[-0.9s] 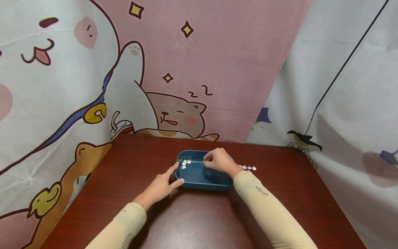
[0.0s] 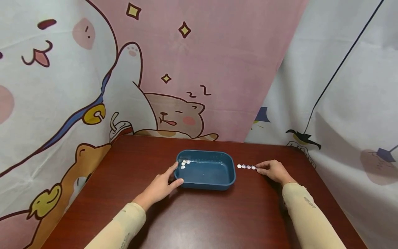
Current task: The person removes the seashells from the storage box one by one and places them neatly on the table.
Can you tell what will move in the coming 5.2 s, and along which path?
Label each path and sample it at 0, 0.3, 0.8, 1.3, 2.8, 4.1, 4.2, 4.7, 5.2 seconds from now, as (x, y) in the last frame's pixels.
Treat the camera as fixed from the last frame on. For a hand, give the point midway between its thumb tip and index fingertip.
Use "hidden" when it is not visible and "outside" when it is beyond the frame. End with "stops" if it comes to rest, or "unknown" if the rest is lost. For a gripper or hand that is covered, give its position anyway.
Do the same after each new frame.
small white seashell: (183, 167) (183, 167) (183, 167) (183, 167) hidden (203, 171) stops
right hand: (262, 170) (262, 169) (261, 168) (253, 142) (206, 168) (206, 171) (206, 170) (207, 172) (208, 173)

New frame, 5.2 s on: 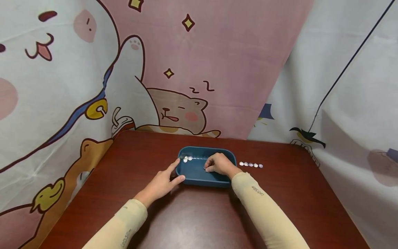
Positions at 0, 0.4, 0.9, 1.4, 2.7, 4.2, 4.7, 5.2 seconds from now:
small white seashell: (206, 169) (205, 168) (206, 170) (205, 170) (266, 167) stops
right hand: (210, 170) (208, 168) (208, 170) (209, 171) (270, 168) (270, 167) (260, 144) (194, 158)

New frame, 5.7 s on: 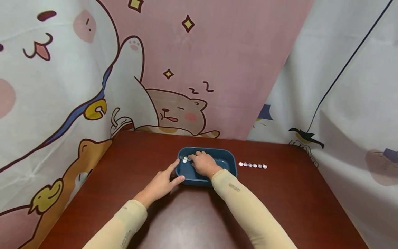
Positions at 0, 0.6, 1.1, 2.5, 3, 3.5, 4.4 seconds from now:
small white seashell: (190, 159) (193, 167) (194, 168) (223, 152) (278, 164) (271, 167) (269, 167)
right hand: (194, 160) (198, 168) (198, 170) (228, 154) (282, 165) (276, 168) (274, 167)

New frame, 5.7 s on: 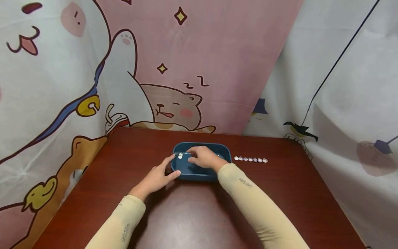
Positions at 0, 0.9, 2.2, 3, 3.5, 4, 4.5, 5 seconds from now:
small white seashell: (180, 157) (180, 163) (185, 166) (185, 166) (204, 148) (269, 148) (272, 162) (270, 161)
right hand: (194, 155) (183, 162) (187, 167) (188, 168) (208, 149) (272, 150) (277, 163) (274, 162)

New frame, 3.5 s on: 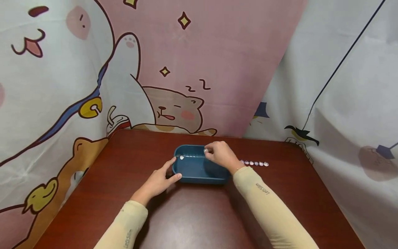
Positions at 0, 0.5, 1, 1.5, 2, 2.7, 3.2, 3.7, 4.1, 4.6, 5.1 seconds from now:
small white seashell: (206, 151) (270, 152) (273, 166) stops
small white seashell: (182, 158) (182, 158) (182, 158) (182, 158) (182, 158) (182, 158) (182, 158) (187, 164) (191, 165) (190, 164) (186, 163)
right hand: (210, 152) (273, 153) (278, 167) (275, 165) (276, 165) (246, 139) (186, 160) (190, 165) (194, 167) (192, 163) (192, 161)

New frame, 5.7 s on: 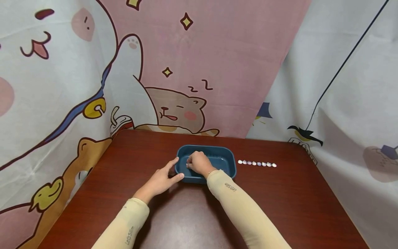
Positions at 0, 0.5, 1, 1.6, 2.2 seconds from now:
small white seashell: (188, 165) (199, 158) (287, 165) (280, 166) hidden
right hand: (190, 165) (205, 158) (292, 166) (285, 167) unknown

